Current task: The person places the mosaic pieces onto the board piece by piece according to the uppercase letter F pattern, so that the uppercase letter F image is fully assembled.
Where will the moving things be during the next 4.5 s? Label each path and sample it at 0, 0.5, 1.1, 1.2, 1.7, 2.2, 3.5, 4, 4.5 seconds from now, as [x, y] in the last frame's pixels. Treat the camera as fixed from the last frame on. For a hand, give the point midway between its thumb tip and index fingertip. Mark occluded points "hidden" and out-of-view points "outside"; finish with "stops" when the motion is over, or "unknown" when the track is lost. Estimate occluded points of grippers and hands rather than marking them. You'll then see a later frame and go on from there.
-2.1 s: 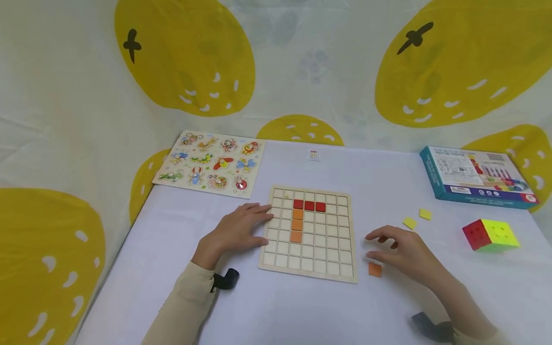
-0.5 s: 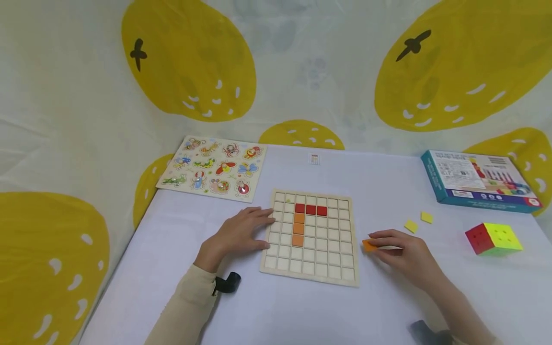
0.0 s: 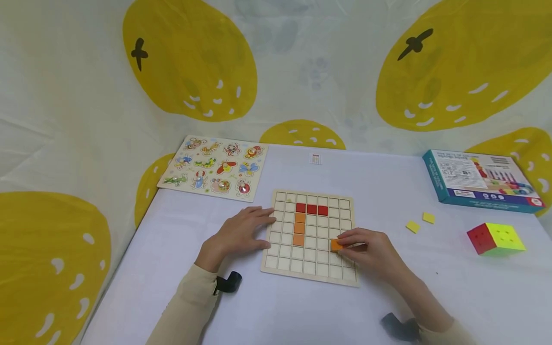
orange square mosaic tile: [336, 245] [303, 249] [298, 251] stops
yellow square mosaic tile: [413, 226] [413, 226] [413, 226] [413, 226] [413, 226] [413, 226] [411, 227] [408, 224] [395, 219]
right hand: [344, 251] [309, 255] [302, 257] [303, 257] [303, 258] [353, 233] [418, 232] [415, 227] [403, 221]

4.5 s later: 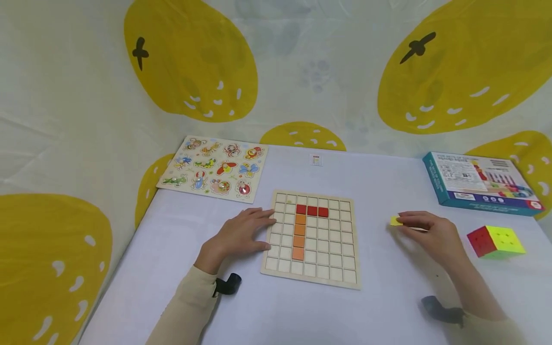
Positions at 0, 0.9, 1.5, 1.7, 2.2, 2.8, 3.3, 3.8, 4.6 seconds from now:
yellow square mosaic tile: [396, 221] [325, 229] [312, 232] stops
right hand: [404, 224] [333, 236] [319, 238] [318, 237] [317, 237] [317, 237] [322, 234] [401, 216] [436, 232]

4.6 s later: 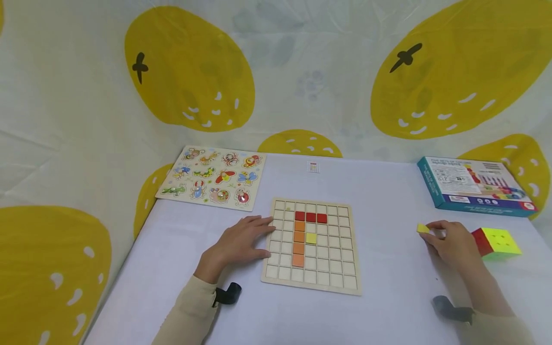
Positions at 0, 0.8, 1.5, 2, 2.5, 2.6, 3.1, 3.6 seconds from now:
yellow square mosaic tile: [423, 228] [403, 227] [355, 231] [328, 238] [321, 238] stops
right hand: [433, 235] [411, 231] [362, 234] [335, 242] [328, 243] stops

